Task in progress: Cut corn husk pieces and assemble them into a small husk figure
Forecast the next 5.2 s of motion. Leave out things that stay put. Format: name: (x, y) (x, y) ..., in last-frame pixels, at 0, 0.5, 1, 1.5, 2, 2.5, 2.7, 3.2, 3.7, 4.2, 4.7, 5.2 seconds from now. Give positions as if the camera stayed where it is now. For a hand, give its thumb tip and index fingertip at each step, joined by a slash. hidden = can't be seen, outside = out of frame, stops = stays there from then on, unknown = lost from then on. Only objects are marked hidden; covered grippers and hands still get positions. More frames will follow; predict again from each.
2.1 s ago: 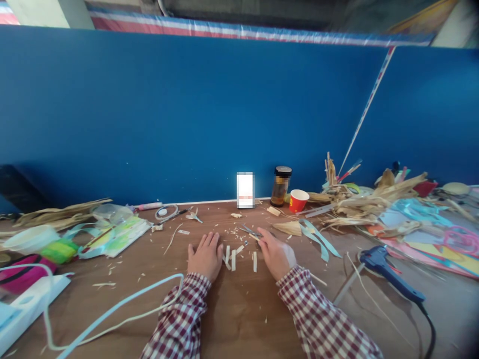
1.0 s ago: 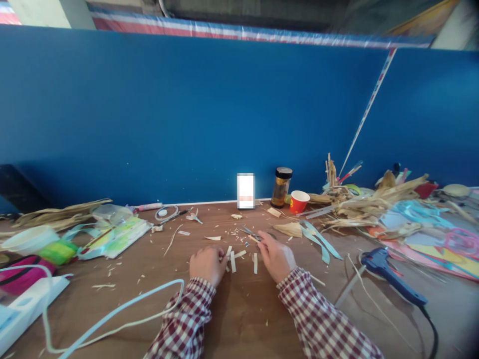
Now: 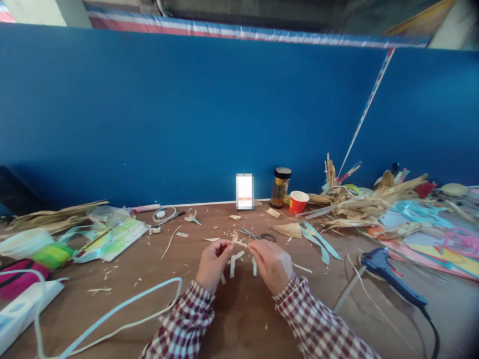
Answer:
long thin pale stick: (273, 256) (271, 262) (278, 248) (274, 260) (273, 257) (273, 258) (271, 261) (269, 264) (273, 264) (273, 256) (276, 265) (279, 265)
short corn husk strip: (234, 240) (241, 252) (245, 246) (244, 254) (246, 253) (245, 252) (237, 249) (245, 248) (244, 257) (238, 242) (242, 251) (244, 255)
left hand: (234, 245)/(234, 247) (246, 252)/(245, 257) (246, 251)/(244, 256) (250, 256)/(248, 262) (248, 255)/(245, 259) (246, 254)/(242, 258) (241, 248)/(238, 252) (246, 254)/(241, 245) (249, 256)/(247, 263) (241, 248)/(242, 251) (246, 253)/(248, 255) (247, 253)/(248, 262)
right hand: (254, 250)/(249, 247) (251, 253)/(243, 248) (267, 237)/(265, 223) (255, 247)/(252, 229) (255, 247)/(250, 232) (255, 249)/(249, 234) (251, 252)/(246, 238) (249, 254)/(248, 232) (252, 251)/(248, 232) (255, 246)/(250, 248) (251, 252)/(243, 245) (251, 253)/(243, 243)

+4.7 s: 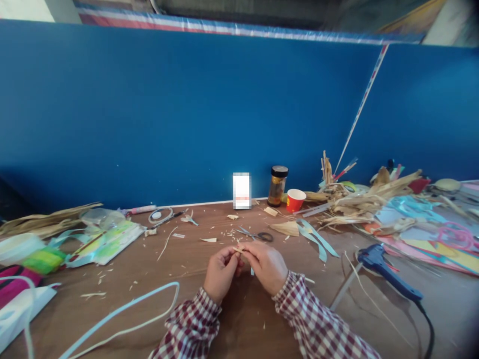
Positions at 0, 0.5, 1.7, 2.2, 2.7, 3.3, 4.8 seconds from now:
long thin pale stick: (272, 264) (275, 264) (275, 263) (277, 266) (288, 261) (286, 264) (276, 266)
short corn husk strip: (239, 251) (240, 255) (234, 242) (242, 253) (211, 236) (209, 241) (209, 241)
short corn husk strip: hidden hidden hidden hidden (219, 275) (219, 275) (240, 256)
left hand: (243, 252)/(244, 255) (243, 253)/(245, 262) (238, 249)/(241, 254) (245, 255)/(248, 266) (210, 242)/(212, 244) (221, 249)/(223, 248) (247, 256)/(247, 262)
right hand: (247, 252)/(239, 245) (248, 253)/(239, 243) (251, 245)/(248, 230) (248, 250)/(240, 247) (262, 239)/(256, 237) (258, 243)/(252, 243) (248, 252)/(246, 258)

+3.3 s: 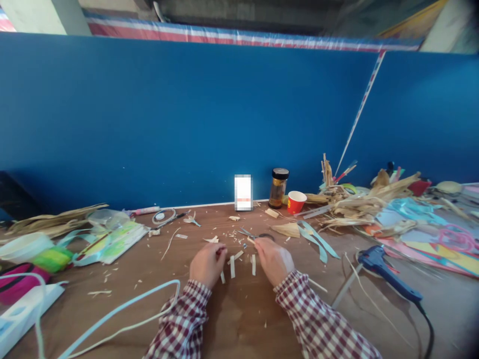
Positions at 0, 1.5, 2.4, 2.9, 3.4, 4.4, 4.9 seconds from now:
long thin pale stick: (287, 264) (277, 266) (288, 258) (300, 270) (295, 269) (297, 266) (291, 262)
short corn husk strip: (222, 276) (242, 256) (203, 230) (237, 258) (245, 248) (234, 241) (235, 242)
left hand: (223, 249)/(225, 248) (249, 256)/(249, 262) (211, 237)/(212, 238) (236, 254)/(236, 263) (245, 255)/(248, 261) (237, 247)/(238, 252) (238, 248)/(239, 252)
right hand: (260, 244)/(254, 244) (250, 252)/(248, 258) (269, 239)/(263, 235) (271, 247)/(271, 251) (265, 248)/(264, 251) (268, 248)/(267, 247) (261, 247)/(265, 249)

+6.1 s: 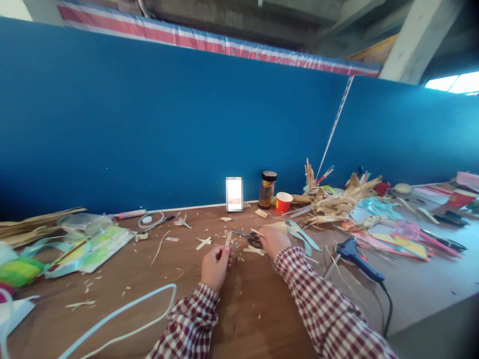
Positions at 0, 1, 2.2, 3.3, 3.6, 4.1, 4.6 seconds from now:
long thin pale stick: (284, 246) (276, 240) (262, 250) (274, 249) (268, 248) (261, 254) (266, 249)
short corn husk strip: (228, 240) (228, 241) (233, 239) (239, 244) (229, 237) (236, 242) (237, 245)
left hand: (231, 246)/(232, 251) (231, 246)/(232, 251) (234, 247)/(238, 254) (237, 252)/(238, 265) (232, 246)/(235, 249) (236, 252)/(237, 260) (237, 252)/(239, 262)
right hand: (261, 237)/(260, 238) (249, 234)/(252, 236) (239, 243)/(236, 246) (249, 237)/(242, 234) (251, 232)/(247, 230) (237, 246)/(237, 246) (243, 239)/(240, 245)

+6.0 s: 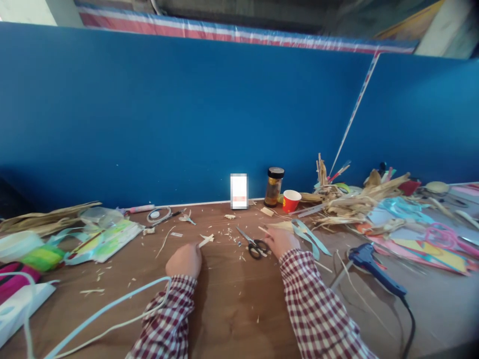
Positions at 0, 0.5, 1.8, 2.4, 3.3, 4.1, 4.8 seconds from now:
long thin pale stick: (294, 249) (291, 254) (294, 250) (295, 249) (293, 248) (272, 245) (264, 249)
black-handled scissors: (253, 244) (253, 244) (261, 227) (261, 229) (261, 231) (254, 230) (254, 230)
short corn husk strip: hidden hidden hidden (247, 253) hidden hidden (234, 246)
short corn husk strip: hidden hidden hidden (248, 261) (238, 251) stops
left hand: (199, 245)/(200, 252) (233, 256)/(235, 253) (253, 266)/(257, 257) (235, 255)/(237, 253) (239, 249)/(248, 237) (238, 258)/(242, 259) (235, 248)/(235, 249)
right hand: (267, 239)/(267, 239) (267, 242)/(266, 243) (273, 232)/(273, 232) (273, 231)/(272, 232) (271, 232)/(271, 233) (250, 236)/(251, 238) (240, 244)/(239, 239)

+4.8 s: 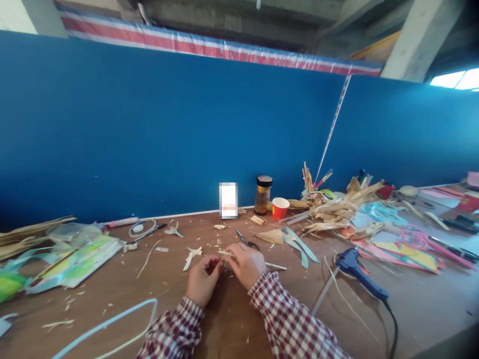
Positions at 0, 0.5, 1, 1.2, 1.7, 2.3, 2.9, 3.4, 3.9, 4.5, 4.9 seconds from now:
short corn husk strip: (223, 258) (212, 250) (217, 248) (214, 249) (221, 253) (221, 256) (222, 261) (225, 259) (220, 251) (223, 259) (225, 261)
left hand: (224, 261)/(223, 261) (212, 254)/(212, 252) (216, 254)/(215, 252) (217, 253)/(215, 254) (223, 257)/(220, 256) (224, 259)/(223, 257) (226, 262)/(226, 267) (227, 262)/(228, 269) (222, 258)/(225, 260) (226, 263)/(229, 268) (227, 263)/(229, 269)
right hand: (229, 256)/(228, 252) (235, 258)/(232, 260) (237, 248)/(235, 248) (233, 250)/(229, 243) (228, 257)/(230, 253) (226, 260)/(220, 252) (225, 262)/(221, 249) (231, 257)/(225, 253) (229, 252)/(230, 239) (227, 258)/(223, 258) (231, 255)/(226, 254)

